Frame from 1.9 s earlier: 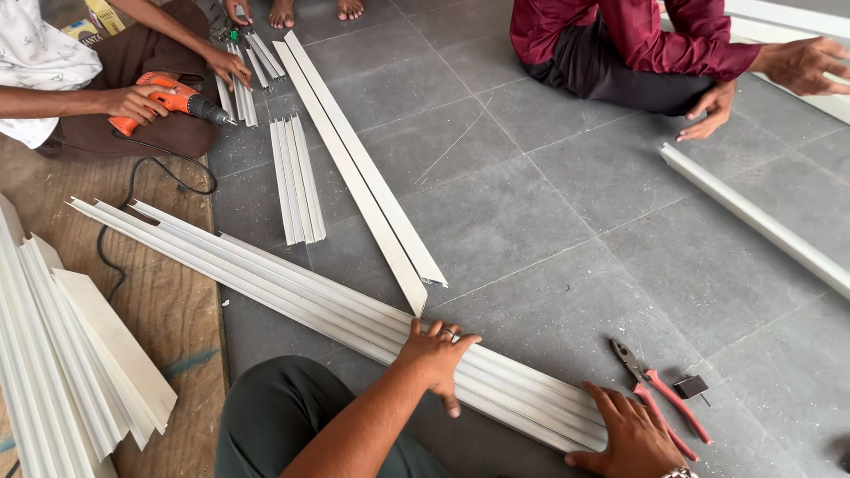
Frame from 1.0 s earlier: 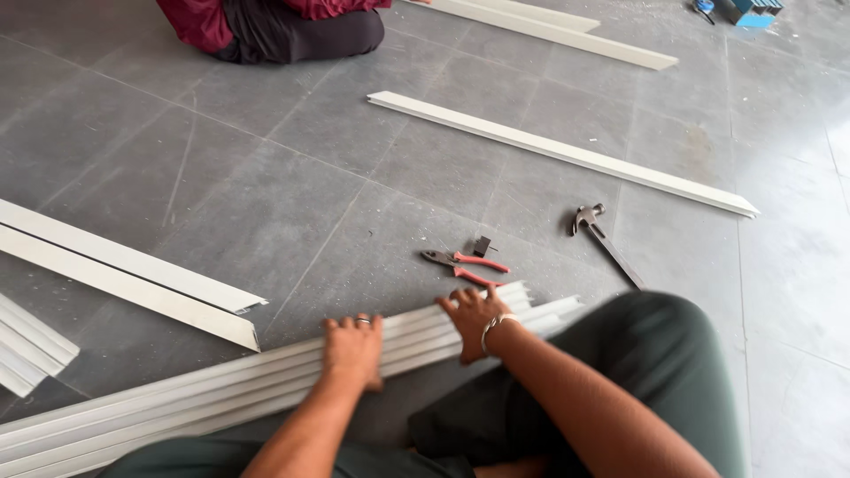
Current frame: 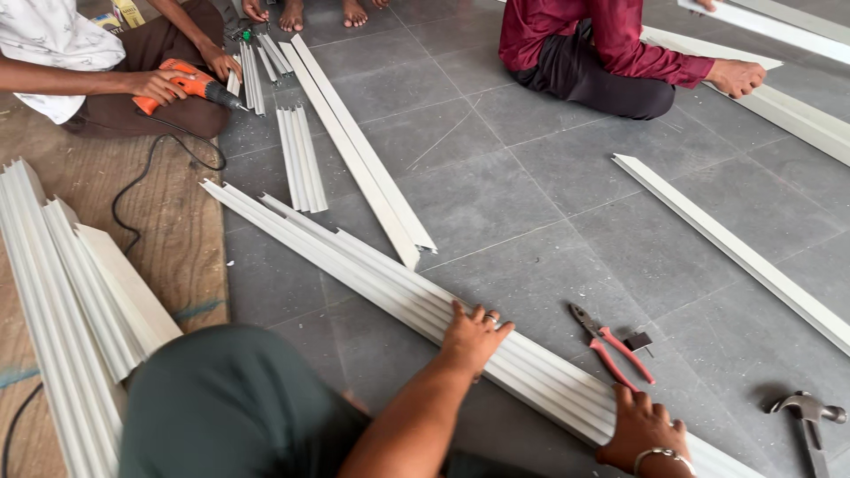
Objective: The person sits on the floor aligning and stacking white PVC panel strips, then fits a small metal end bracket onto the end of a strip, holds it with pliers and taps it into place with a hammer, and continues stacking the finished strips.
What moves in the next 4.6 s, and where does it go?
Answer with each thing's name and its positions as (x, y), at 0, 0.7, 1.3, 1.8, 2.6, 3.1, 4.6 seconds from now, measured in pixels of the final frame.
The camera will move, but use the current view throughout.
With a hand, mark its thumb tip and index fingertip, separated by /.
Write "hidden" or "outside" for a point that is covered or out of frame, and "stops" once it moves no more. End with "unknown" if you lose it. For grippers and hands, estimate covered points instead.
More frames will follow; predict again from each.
bundle of white PVC strips: (445, 325) (435, 326) (482, 395) (396, 313) (440, 343) (446, 340) (445, 336)
white mitred PVC strip: (737, 248) (737, 248) (737, 248) (821, 285) (688, 256) (552, 342) (499, 322)
left hand: (474, 387)/(516, 318) (456, 393)/(495, 326) (460, 375)/(468, 340) (463, 373)/(469, 350) (450, 405)/(481, 337) (469, 394)/(485, 338) (490, 324)/(501, 314)
right hand: (600, 461)/(620, 385) outside/(611, 407) (676, 397)/(710, 369) (832, 368)/outside (794, 384)/(807, 401) (619, 392)/(628, 401) (631, 428)/(636, 417)

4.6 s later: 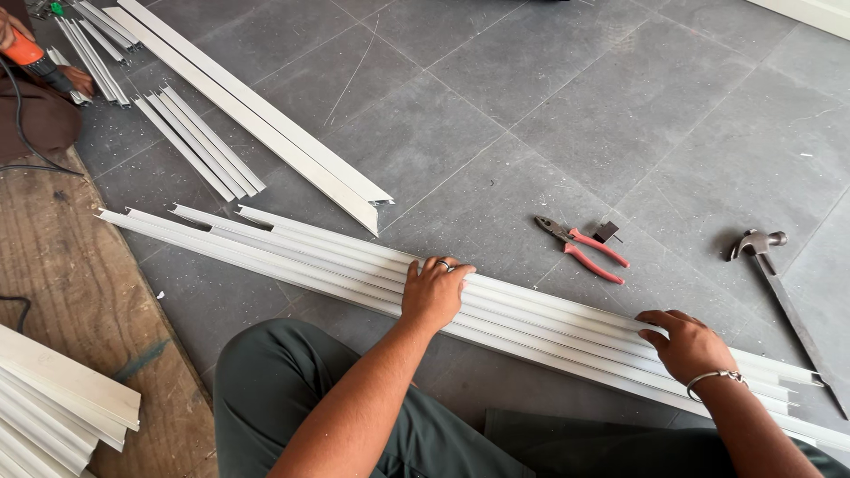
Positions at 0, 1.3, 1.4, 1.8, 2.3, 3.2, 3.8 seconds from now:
bundle of white PVC strips: (425, 303) (452, 308) (452, 309) (448, 305) (437, 302) (435, 300) (430, 306)
white mitred PVC strip: (491, 288) (476, 281) (477, 280) (471, 280) (480, 277) (462, 276) (470, 269)
left hand: (469, 276)/(477, 260) (452, 279)/(460, 264) (452, 279)/(458, 264) (459, 276)/(467, 263) (467, 266)/(473, 253) (466, 287)/(466, 275) (468, 276)/(470, 262)
right hand: (635, 328)/(635, 314) (833, 360)/(799, 368) (829, 361)/(794, 367) (818, 362)/(791, 364) (770, 337)/(766, 338) (621, 337)/(624, 309) (627, 299)/(626, 296)

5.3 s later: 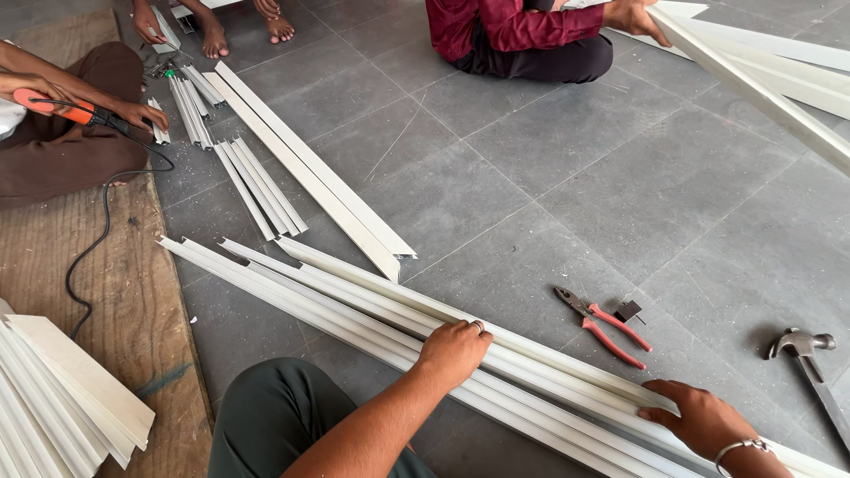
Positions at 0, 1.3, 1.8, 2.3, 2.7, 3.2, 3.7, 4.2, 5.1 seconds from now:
bundle of white PVC strips: (452, 372) (438, 379) (422, 384) (437, 374) (448, 370) (446, 363) (452, 358) (447, 366) (428, 362)
white mitred PVC strip: (518, 344) (524, 321) (508, 349) (500, 343) (492, 336) (506, 350) stops
long white mitred PVC strip: (757, 90) (757, 90) (757, 90) (757, 90) (757, 90) (757, 90) (597, 281) (602, 285) (525, 327)
left hand: (473, 345)/(480, 339) (479, 337)/(494, 316) (469, 333)/(462, 302) (462, 356)/(460, 341) (456, 430)/(489, 332) (449, 401)/(490, 331) (456, 414)/(491, 328) (468, 417)/(493, 323) (482, 334)/(481, 298)
right hand: (629, 408)/(638, 387) (679, 382)/(686, 364) (647, 408)/(654, 386) (613, 431)/(615, 410) outside/(625, 395) (642, 391)/(681, 338) (696, 350)/(717, 336) (721, 360)/(750, 349) (669, 391)/(687, 374)

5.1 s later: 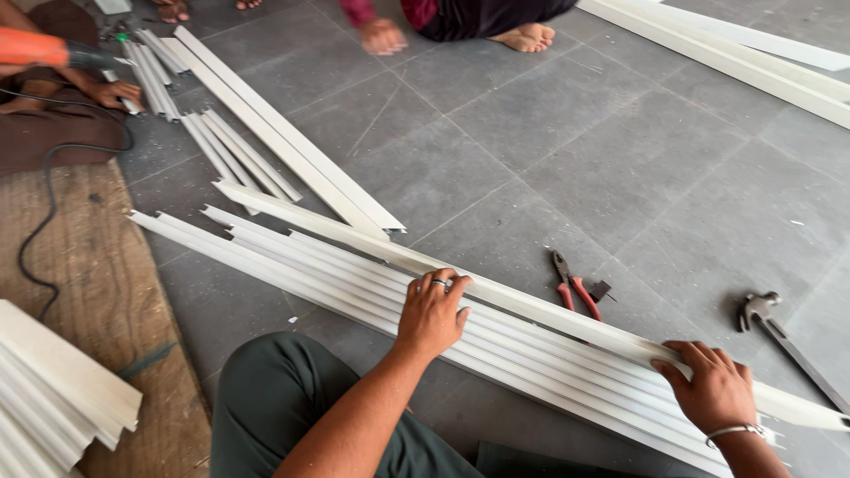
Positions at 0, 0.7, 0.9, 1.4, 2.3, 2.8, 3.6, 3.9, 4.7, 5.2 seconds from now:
bundle of white PVC strips: (432, 332) (465, 327) (459, 336) (447, 330) (447, 330) (447, 330) (464, 333) (476, 333) (506, 341) (520, 343)
white mitred PVC strip: (498, 319) (483, 312) (500, 319) (523, 314) (490, 318) (495, 309) (506, 291) stops
long white mitred PVC strip: (511, 300) (496, 280) (503, 261) (517, 258) (513, 299) (513, 302) (495, 301) (495, 300) (486, 309) (490, 311)
left hand: (471, 307)/(470, 272) (480, 309)/(485, 294) (484, 303)/(489, 303) (488, 296)/(494, 296) (481, 278)/(481, 289) (463, 280)/(468, 301) (474, 336)/(471, 313) (490, 388)/(490, 317) (474, 396)/(488, 316) (475, 394)/(488, 314)
right hand: (644, 355)/(659, 339) (644, 354)/(657, 340) (646, 345)/(662, 331) (649, 341)/(664, 328) (648, 356)/(666, 341) (632, 356)/(643, 339) (757, 359)/(758, 362) (734, 384)/(717, 399) outside/(778, 427) (822, 460)/(741, 424)

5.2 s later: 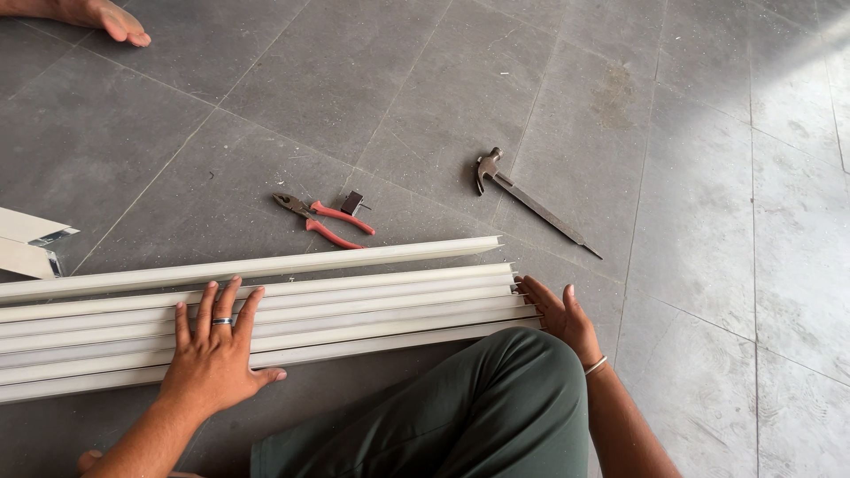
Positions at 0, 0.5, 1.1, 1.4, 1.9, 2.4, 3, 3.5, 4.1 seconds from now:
bundle of white PVC strips: (232, 339) (165, 353) (164, 351) (177, 357) (186, 352) (195, 349) (175, 352) (101, 365) (79, 367)
white mitred PVC strip: (239, 267) (239, 267) (239, 267) (239, 267) (239, 267) (239, 267) (197, 275) (207, 277) (180, 280)
long white mitred PVC strip: (226, 295) (211, 294) (177, 299) (189, 301) (195, 303) (201, 302) (188, 304) (129, 304) (142, 300)
left hand: (283, 377)/(259, 284) (285, 371)/(254, 280) (285, 373)/(260, 287) (282, 378)/(257, 292) (258, 316)/(256, 299) (264, 321)/(255, 299) (242, 320)/(228, 299) (226, 308)/(209, 291) (205, 283)/(180, 265)
right hand: (568, 277)/(518, 272) (528, 263)/(517, 285) (549, 260)/(535, 280) (528, 238)/(516, 267) (518, 241)/(512, 272) (516, 243)/(513, 273) (495, 246)/(495, 276) (487, 230)/(508, 240) (467, 233)/(462, 230)

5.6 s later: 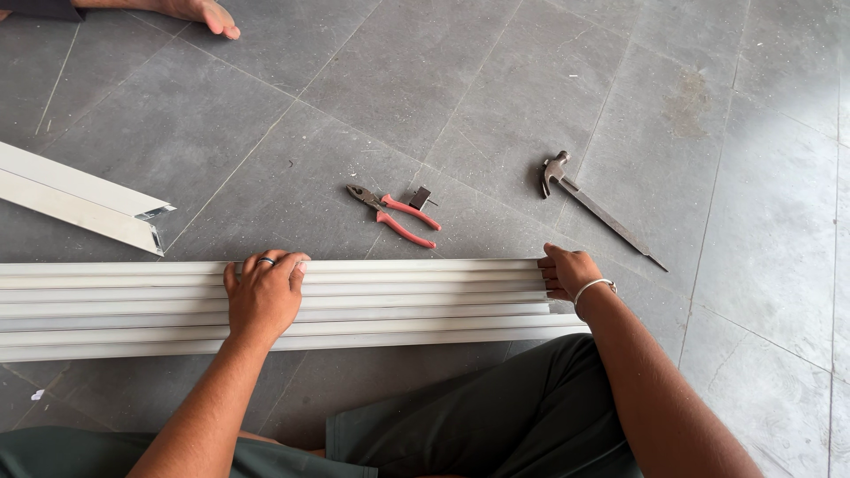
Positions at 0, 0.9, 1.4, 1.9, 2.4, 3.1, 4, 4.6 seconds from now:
bundle of white PVC strips: (266, 321) (277, 323) (276, 325) (277, 320) (275, 313) (248, 303) (230, 293) (261, 306)
white mitred PVC strip: (286, 267) (275, 269) (269, 269) (263, 268) (267, 264) (314, 257) (302, 255) (319, 261)
long white mitred PVC strip: (259, 280) (266, 281) (267, 282) (257, 281) (232, 278) (245, 273) (239, 272) (246, 274)
white mitred PVC strip: outside outside outside outside (472, 108) (402, 115) (274, 217) (251, 235)
left hand: (304, 265)/(305, 257) (331, 279)/(315, 247) (331, 282)/(315, 247) (334, 278)/(319, 246) (340, 273)/(321, 237) (335, 267)/(315, 242) (336, 264)/(312, 235) (333, 273)/(303, 232)
right hand: (544, 239)/(531, 259) (549, 253)/(541, 281) (544, 301)/(550, 297) (570, 281)/(572, 298) (522, 201)/(554, 178) (531, 207)/(546, 188) (525, 194)/(534, 173) (497, 232)/(489, 213)

